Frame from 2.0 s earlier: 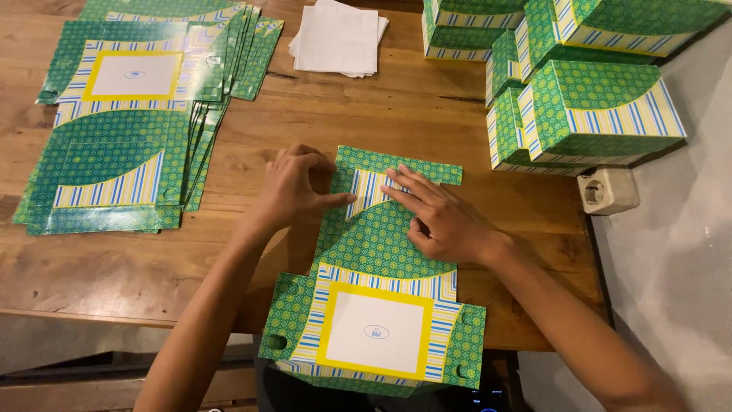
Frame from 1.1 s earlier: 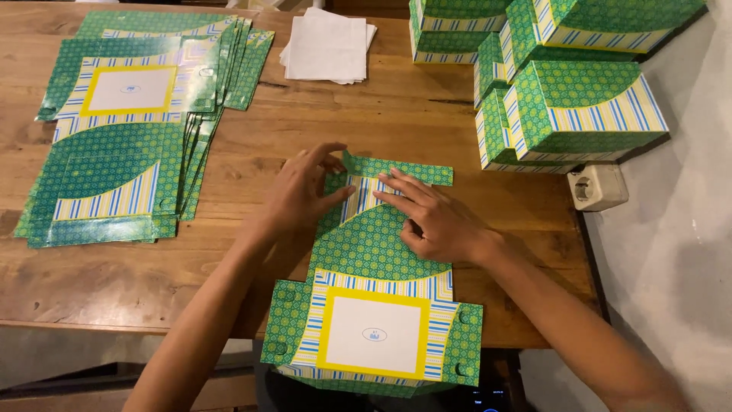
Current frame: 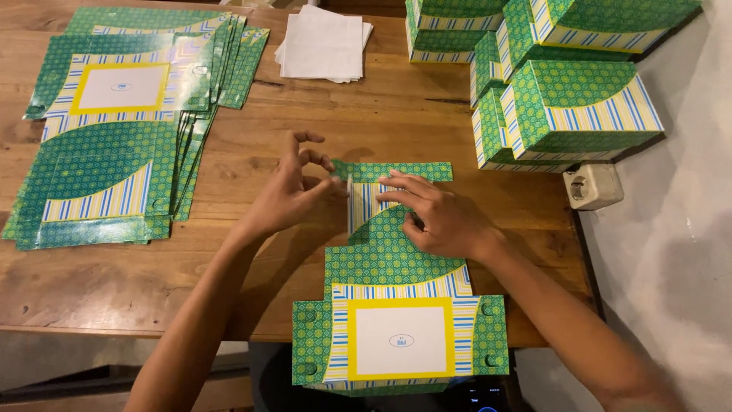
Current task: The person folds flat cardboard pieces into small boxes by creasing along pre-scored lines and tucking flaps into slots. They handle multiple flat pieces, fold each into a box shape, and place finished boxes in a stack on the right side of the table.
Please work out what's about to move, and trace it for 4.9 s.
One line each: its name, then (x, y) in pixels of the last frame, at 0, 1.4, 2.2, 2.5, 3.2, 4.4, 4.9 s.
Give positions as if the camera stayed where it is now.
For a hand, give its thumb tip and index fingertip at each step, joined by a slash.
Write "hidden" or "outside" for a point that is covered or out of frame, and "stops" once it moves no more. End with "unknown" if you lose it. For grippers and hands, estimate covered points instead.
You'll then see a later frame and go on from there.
left hand: (328, 183)/(321, 139) (352, 247)/(359, 161) (345, 191)/(351, 153) (348, 198)/(351, 158) (351, 245)/(360, 165) (350, 206)/(353, 156) (356, 257)/(359, 165)
right hand: (413, 218)/(381, 202) (375, 237)/(358, 216) stops

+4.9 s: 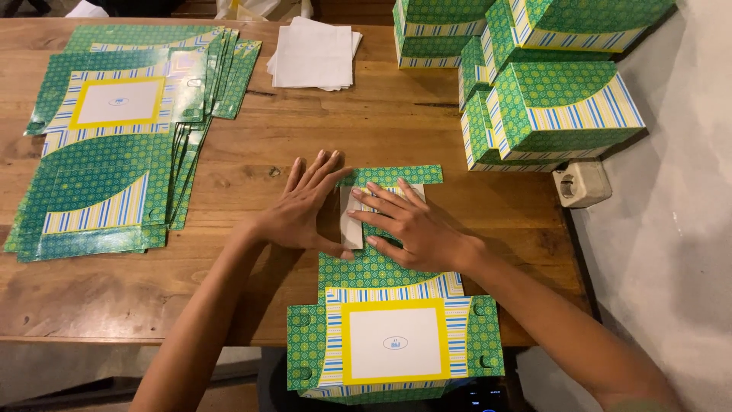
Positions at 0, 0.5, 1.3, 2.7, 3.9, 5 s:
green patterned cardboard box blank: (390, 287) (389, 287) (389, 287) (384, 270) (349, 239) (353, 223)
left hand: (352, 263)/(353, 171) (347, 232)/(350, 169) (338, 198)/(344, 161) (341, 233)/(339, 153) (310, 163)/(310, 125) (302, 178)/(316, 149)
right hand: (367, 240)/(349, 219) (367, 239)/(348, 218) (366, 240)/(349, 206) (424, 204)/(406, 169) (425, 178)/(430, 139) (411, 200)/(426, 214)

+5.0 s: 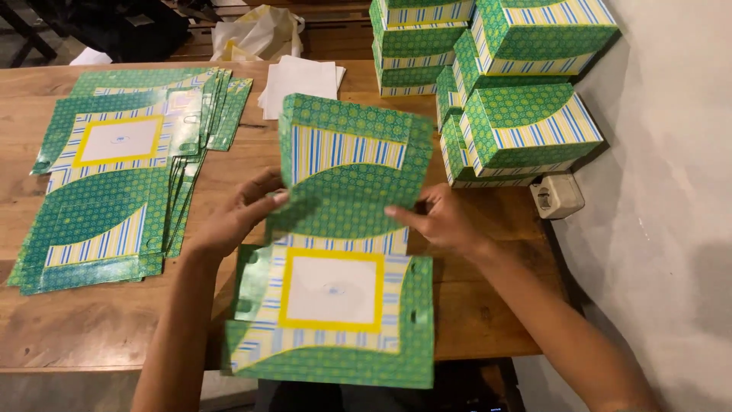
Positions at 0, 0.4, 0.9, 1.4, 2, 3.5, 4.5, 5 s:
green patterned cardboard box blank: (337, 240) (348, 241) (334, 234) (327, 215) (342, 235) (347, 238) stops
left hand: (288, 200)/(300, 173) (288, 229)/(292, 208) (262, 184)/(261, 173) (256, 167)/(258, 168) (290, 205)/(304, 182) (338, 262)/(341, 207) (343, 271)/(374, 249) (352, 274)/(372, 252)
right hand: (390, 216)/(405, 228) (408, 200)/(404, 173) (410, 219)/(396, 224) (391, 227)/(383, 232) (402, 256)/(382, 223) (393, 256)/(386, 201) (387, 221)/(372, 209) (386, 218)/(376, 202)

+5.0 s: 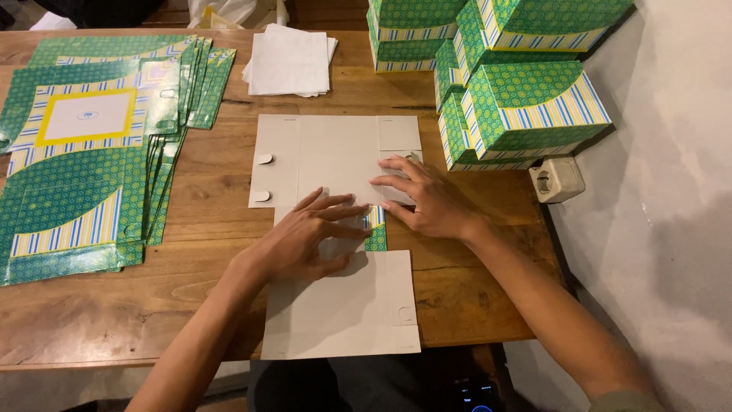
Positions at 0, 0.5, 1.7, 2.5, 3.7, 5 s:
left hand: (349, 262)/(370, 240) (350, 262)/(370, 237) (351, 260)/(369, 237) (349, 259)/(369, 238) (349, 259)/(366, 235) (286, 200)/(288, 214)
right hand: (384, 203)/(373, 186) (378, 236)/(370, 180) (379, 209)/(371, 185) (373, 231)/(367, 185) (379, 252)/(370, 185) (370, 216)/(353, 196)

